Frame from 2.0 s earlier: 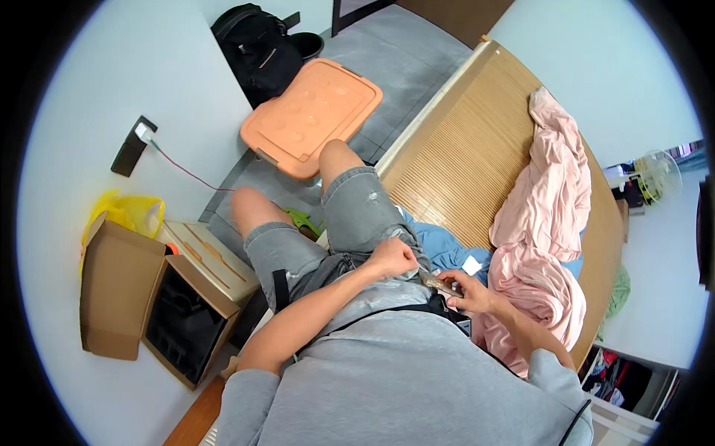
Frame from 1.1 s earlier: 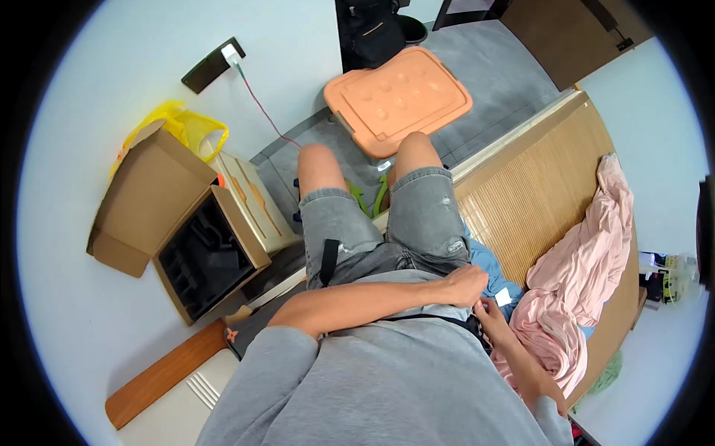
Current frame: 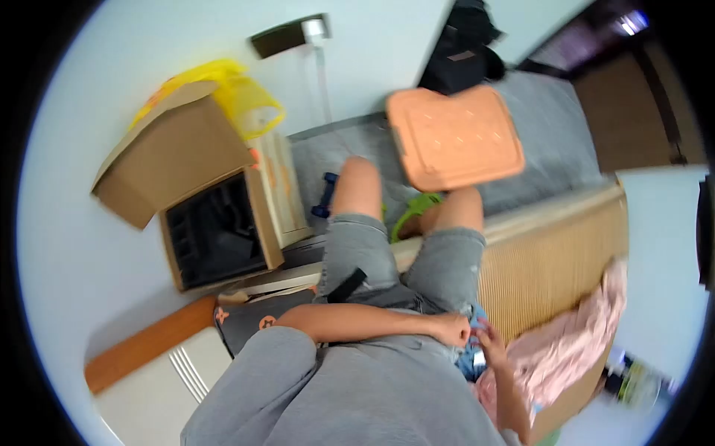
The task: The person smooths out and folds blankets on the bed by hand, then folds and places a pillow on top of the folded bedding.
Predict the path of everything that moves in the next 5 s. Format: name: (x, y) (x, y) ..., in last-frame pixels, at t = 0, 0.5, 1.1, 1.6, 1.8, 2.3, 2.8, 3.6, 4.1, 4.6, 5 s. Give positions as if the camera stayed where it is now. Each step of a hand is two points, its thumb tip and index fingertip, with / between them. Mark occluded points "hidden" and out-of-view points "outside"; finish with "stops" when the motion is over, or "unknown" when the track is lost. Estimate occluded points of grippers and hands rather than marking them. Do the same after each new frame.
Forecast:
pink and blue quilt: (547, 357) (547, 357) (547, 357) (547, 357) (547, 357) (522, 372) (510, 365) (523, 368) (527, 356) (531, 346) (527, 380)
left hand: (462, 344)/(459, 342) (411, 241)/(412, 241) (470, 148)/(469, 144) (474, 90)/(470, 88) (505, 70)/(501, 70) (623, 234)/(620, 232) (594, 238)/(589, 233) (576, 335)/(568, 327) (591, 155)/(588, 149) (598, 245)/(597, 238) (578, 364)/(579, 368)
right hand: (479, 332)/(478, 321) (489, 312)/(486, 310) (518, 323)/(512, 321) (496, 374)/(489, 374) (506, 420)/(507, 424) outside (515, 406)/(517, 400) (545, 399)/(538, 398) (527, 364)/(513, 386) (527, 387)/(525, 393) outside

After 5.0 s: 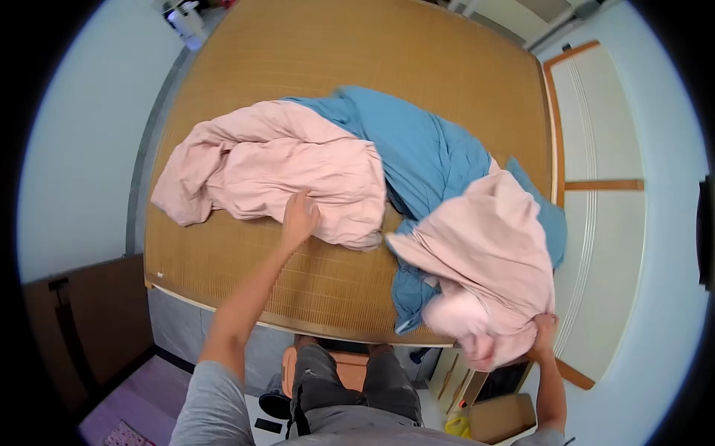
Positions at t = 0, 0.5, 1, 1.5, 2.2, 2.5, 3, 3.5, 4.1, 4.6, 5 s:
pink and blue quilt: (369, 184) (407, 191) (410, 191) (398, 215) (391, 219) (392, 216) (395, 219) (393, 222) (391, 218) (394, 223) (399, 239)
left hand: (313, 207)/(306, 190) (406, 165)/(380, 150) (398, 163)/(393, 161) (369, 259)/(368, 234) (354, 287)/(353, 261) (372, 273)/(371, 248) (341, 280)/(339, 262) (341, 275)/(337, 258) (388, 290)/(375, 272) (465, 265)/(444, 259) (485, 283)/(478, 271)
right hand: (528, 328)/(532, 318) (497, 282)/(517, 265) (455, 302)/(480, 278) (475, 293)/(491, 280) (465, 300)/(473, 297) (454, 300)/(482, 292) (484, 318)/(495, 309) (476, 315)/(468, 306) (470, 302)/(467, 298) (454, 321)/(453, 317) (480, 333)/(471, 324)

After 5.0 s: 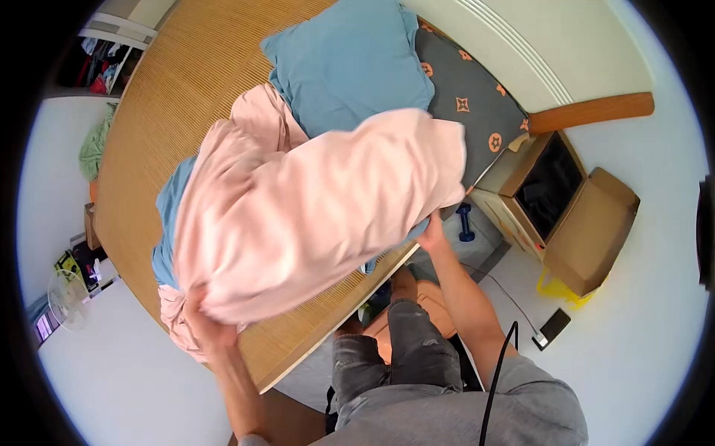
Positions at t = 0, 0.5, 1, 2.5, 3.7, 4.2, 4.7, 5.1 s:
pink and blue quilt: (290, 212) (233, 254) (180, 334) (181, 413) (189, 432) (179, 441) (173, 445) outside
left hand: (199, 284)/(206, 266) (271, 310)/(298, 298) (272, 354)/(230, 344) outside outside outside outside outside
right hand: (430, 200)/(414, 199) (326, 293)/(321, 281) (266, 338)/(279, 310) (214, 401)/(202, 385) outside/(232, 433) (218, 436)/(205, 421) stops

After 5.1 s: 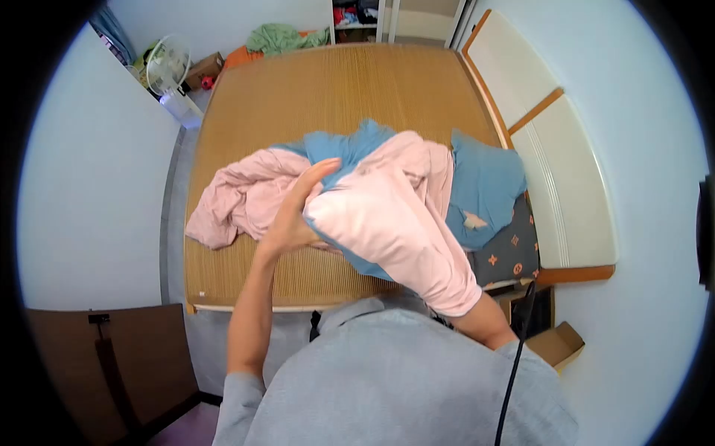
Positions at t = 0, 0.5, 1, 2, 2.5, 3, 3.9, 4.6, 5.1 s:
pink and blue quilt: (341, 201) (361, 192) (358, 153) (311, 187) (320, 203) (386, 213) (424, 216) (428, 131) (342, 48)
left hand: (344, 237)/(336, 172) (302, 134)/(304, 134) (218, 19)/(214, 10) (152, 158)/(151, 149) (387, 264)/(420, 202) (439, 241)/(475, 204) (388, 236)/(387, 211) (303, 4)/(306, 8) unknown
right hand: (392, 226)/(385, 213) (444, 217)/(429, 211) (412, 225)/(442, 208) (362, 244)/(378, 185) (477, 220)/(493, 193) (638, 266)/(653, 260) (650, 297)/(653, 302) (683, 211)/(679, 218) (663, 143)/(652, 132)

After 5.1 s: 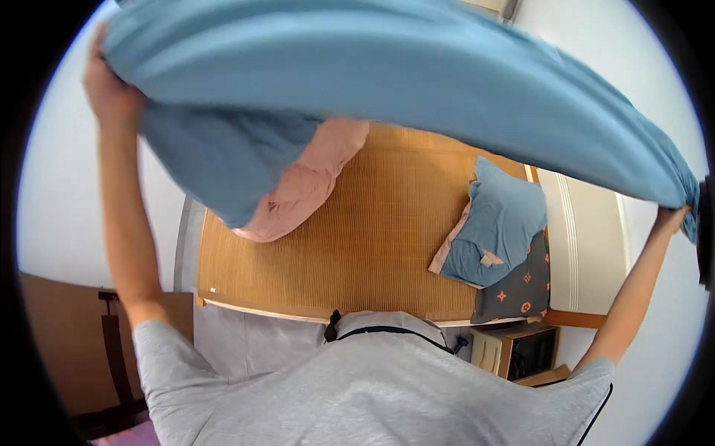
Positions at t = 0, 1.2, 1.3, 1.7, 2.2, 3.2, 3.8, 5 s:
pink and blue quilt: (335, 89) (446, 207) (446, 215) (424, 203) (400, 204) (367, 216) (362, 220) (361, 218)
left hand: (109, 32)/(128, 16) (490, 292)/(512, 265) (465, 290)/(480, 272) (420, 226)/(431, 219) (422, 271)/(433, 261) (375, 225)/(343, 204) (309, 206)/(317, 208) (301, 152)/(302, 159)
right hand: (690, 200)/(681, 185) (648, 304)/(644, 296) (666, 321)/(663, 312) (675, 297)/(667, 291) (600, 276)/(592, 268) (559, 337)/(566, 316) (649, 353)/(653, 333) (536, 288)/(530, 279)

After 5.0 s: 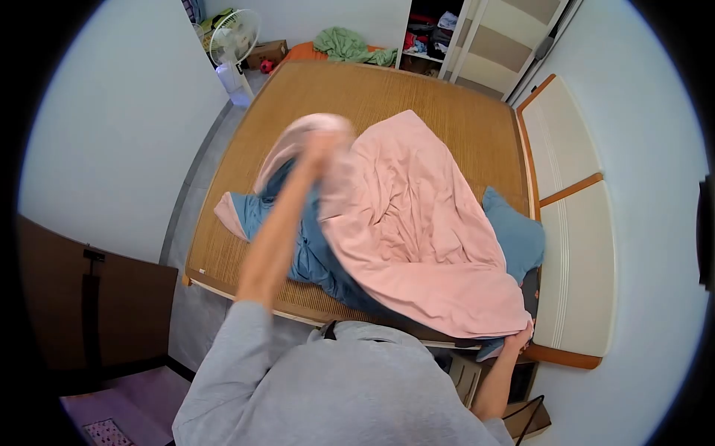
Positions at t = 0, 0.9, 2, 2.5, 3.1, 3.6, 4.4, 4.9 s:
pink and blue quilt: (380, 229) (407, 233) (329, 253) (322, 225) (402, 222) (404, 265) (363, 235) (352, 235)
left hand: (337, 152)/(337, 160) (456, 276)/(453, 273) (231, 307)/(228, 311) (253, 314)/(249, 315) (263, 301)/(259, 302) (283, 318)/(283, 327) (283, 217)/(279, 208) (282, 191)/(276, 194)
right hand: (527, 319)/(522, 311) (477, 349)/(473, 343) (495, 229)/(487, 226) (287, 351)/(290, 343) (589, 250)/(587, 242) (551, 354)/(546, 355) (404, 250)/(406, 243) (364, 236)/(359, 222)

